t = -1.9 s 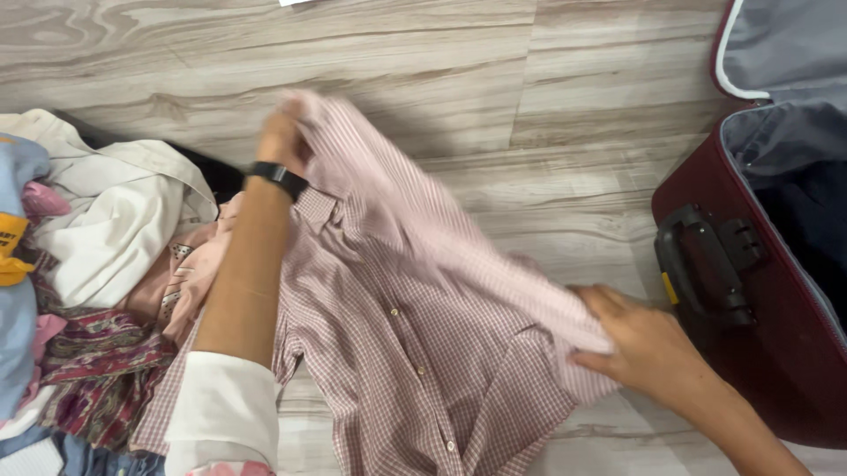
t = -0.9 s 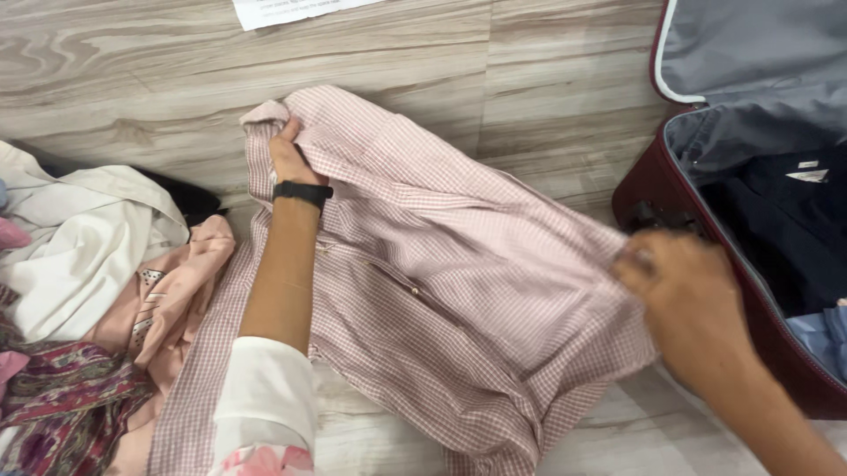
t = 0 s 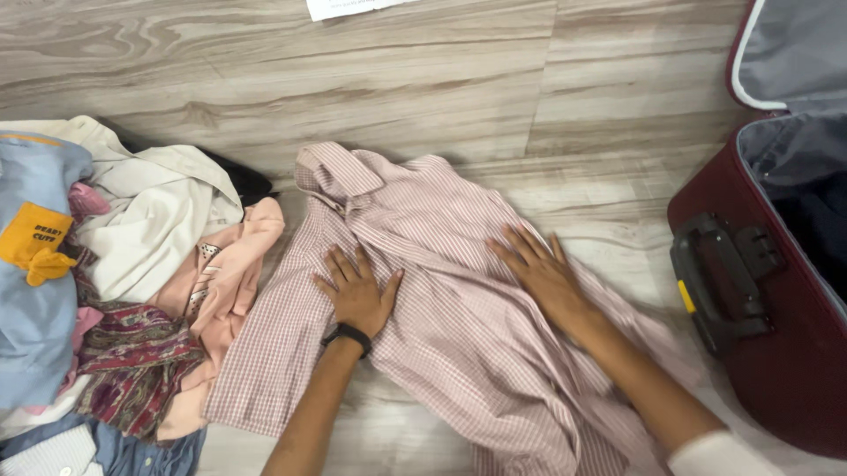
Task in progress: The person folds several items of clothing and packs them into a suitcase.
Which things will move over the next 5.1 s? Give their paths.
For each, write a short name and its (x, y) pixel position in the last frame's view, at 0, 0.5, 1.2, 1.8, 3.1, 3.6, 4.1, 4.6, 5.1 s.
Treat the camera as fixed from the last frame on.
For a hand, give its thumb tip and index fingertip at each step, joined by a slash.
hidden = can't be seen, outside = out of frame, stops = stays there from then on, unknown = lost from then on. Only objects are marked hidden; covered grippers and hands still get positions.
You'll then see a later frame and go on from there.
pink checkered shirt: (450, 324) (491, 362) (467, 348) (467, 347) (462, 330) (461, 307) (461, 309) (459, 317) (460, 294)
left hand: (399, 273)/(351, 248) (418, 312)/(410, 258) (552, 340)/(532, 288) (527, 369)/(507, 304) (455, 213)/(458, 207) (469, 215)/(467, 213) (478, 225)/(481, 215) (472, 229)/(466, 225) (460, 197)/(449, 196)
right hand: (506, 283)/(491, 241) (568, 421)/(595, 374) (558, 280)/(557, 251) (646, 233)/(653, 205) (504, 221)/(522, 212) (485, 230)/(487, 229) (487, 230)/(485, 235) (482, 247)/(483, 247) (492, 226)/(491, 233)

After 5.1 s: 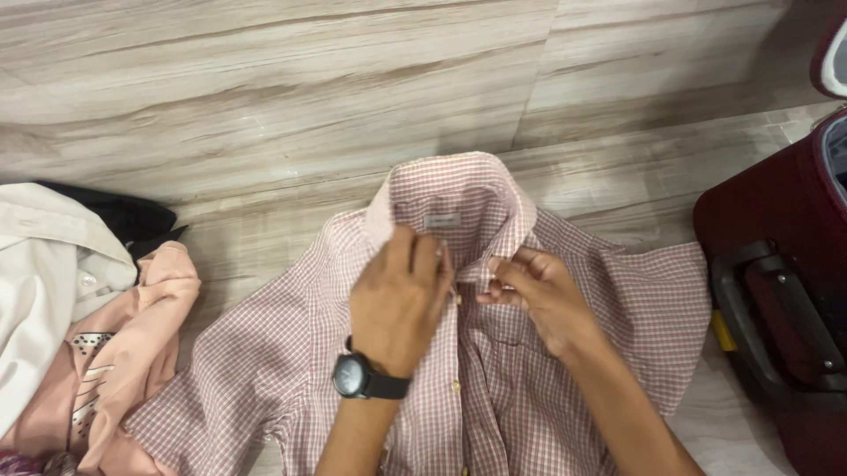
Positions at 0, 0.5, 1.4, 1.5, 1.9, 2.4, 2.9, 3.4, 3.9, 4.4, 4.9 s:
left hand: (447, 249)/(430, 248) (458, 271)/(453, 260) (444, 266)/(450, 258) (449, 266)/(457, 257) (468, 273)/(459, 256) (466, 271)/(451, 253) (469, 273)/(453, 251) (413, 246)/(407, 213) (412, 245)/(401, 204) (404, 237)/(398, 199) (421, 280)/(425, 271)
right hand: (489, 267)/(487, 274) (471, 277)/(468, 278) (473, 281)/(465, 285) (472, 280)/(466, 284) (473, 278)/(468, 276) (473, 283)/(466, 276) (478, 281)/(470, 277) (462, 285)/(459, 269) (452, 319)/(468, 304) (484, 354)/(489, 348) (448, 304)/(453, 280)

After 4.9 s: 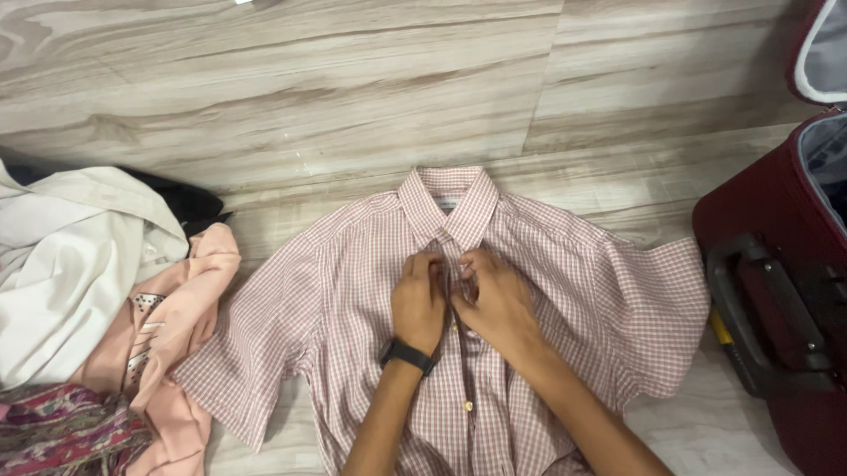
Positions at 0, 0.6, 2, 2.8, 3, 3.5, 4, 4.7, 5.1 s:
pink checkered shirt: (461, 354) (461, 346) (461, 346) (462, 349) (462, 350) (462, 350) (463, 348) (455, 343) (479, 355)
left hand: (434, 266)/(438, 259) (440, 271)/(447, 259) (448, 271)/(449, 262) (445, 269)/(446, 263) (447, 269)/(444, 263) (448, 276)/(441, 275) (442, 269)/(440, 253) (440, 258)/(442, 220) (440, 298)/(446, 265)
right hand: (457, 287)/(462, 266) (454, 285)/(463, 265) (462, 270)/(460, 262) (453, 278)/(453, 266) (456, 280)/(458, 268) (456, 272)/(465, 261) (462, 266)/(469, 259) (462, 303)/(462, 260) (484, 318)/(482, 287)

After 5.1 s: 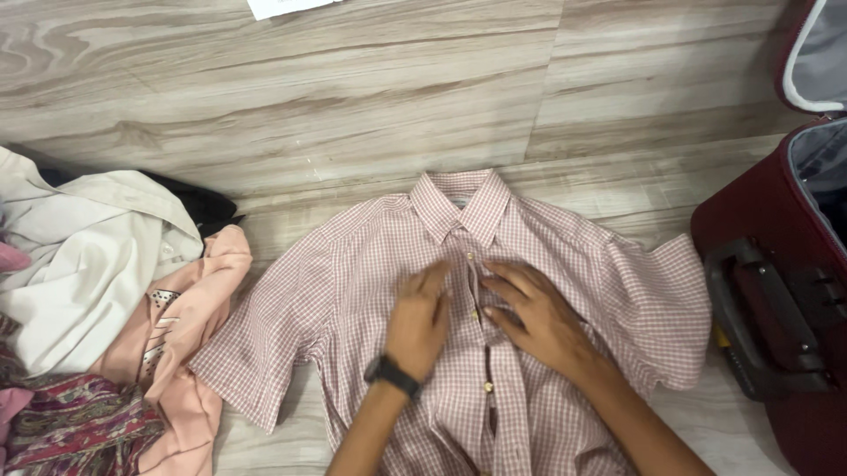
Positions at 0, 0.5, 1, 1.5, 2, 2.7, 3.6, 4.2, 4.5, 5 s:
pink checkered shirt: (482, 346) (472, 335) (478, 330) (477, 331) (477, 334) (476, 335) (478, 336) (478, 345) (477, 356) (471, 329)
left hand: (445, 292)/(451, 260) (459, 301)/(461, 299) (470, 308)/(468, 305) (469, 313)/(468, 303) (467, 312)/(465, 304) (468, 310)/(467, 302) (468, 317)/(453, 314) (443, 302)/(444, 292) (403, 337)/(356, 303) (378, 277)/(357, 235)
right hand: (487, 311)/(485, 281) (475, 325)/(486, 300) (494, 302)/(495, 299) (481, 313)/(484, 304) (493, 313)/(485, 307) (478, 322)/(482, 310) (482, 320)/(481, 312) (499, 297)/(496, 291) (537, 325)/(558, 294) (543, 293)/(550, 239)

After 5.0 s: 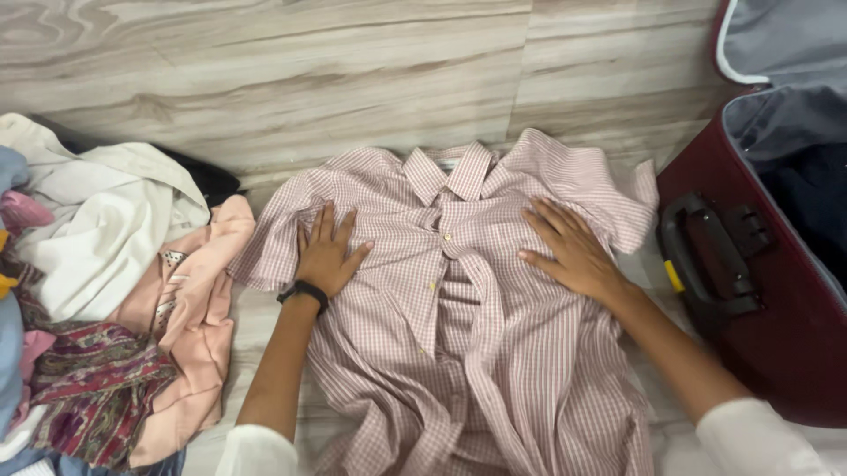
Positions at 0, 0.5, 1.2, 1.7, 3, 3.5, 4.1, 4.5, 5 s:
pink checkered shirt: (457, 291) (452, 271) (455, 300) (456, 316) (463, 337) (460, 329) (470, 330) stops
left hand: (371, 246)/(350, 209) (370, 222)/(352, 186) (412, 310)/(386, 271) (448, 433)/(431, 411) outside/(474, 471) (453, 335)/(451, 325) (468, 342)/(467, 330) stops
right hand: (522, 254)/(528, 207) (514, 221)/(515, 182) (513, 287)/(525, 251) (494, 422)/(506, 399) (554, 472)/(557, 458) (472, 342)/(490, 323) (482, 335)/(481, 326) (485, 331)/(479, 324) (477, 347)/(479, 329)

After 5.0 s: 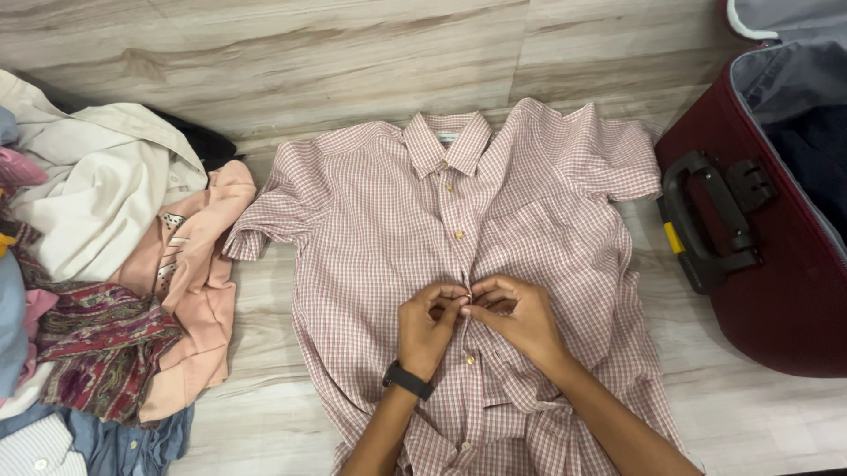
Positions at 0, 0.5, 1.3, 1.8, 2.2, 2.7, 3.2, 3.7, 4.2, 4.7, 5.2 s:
pink checkered shirt: (468, 294) (470, 292) (470, 293) (471, 292) (471, 293) (468, 287) (464, 252) (452, 217) (447, 227) (442, 235) (433, 253)
left hand: (460, 299)/(464, 289) (461, 298)/(462, 288) (462, 297)/(463, 288) (466, 297)/(462, 299) (464, 296)/(459, 299) (455, 298)/(447, 283) (405, 259)/(388, 216) (389, 186)/(381, 163) (338, 272)/(335, 262) (347, 332)/(344, 324) (250, 320)/(268, 315)
right hand: (470, 308)/(472, 292) (481, 299)/(479, 277) (476, 303)/(480, 270) (473, 307)/(478, 270) (476, 304)/(477, 271) (479, 305)/(477, 274) (525, 264)/(517, 228) (503, 193)/(506, 176) (460, 316)/(469, 309) (411, 335)/(413, 333) (480, 249)/(461, 263)

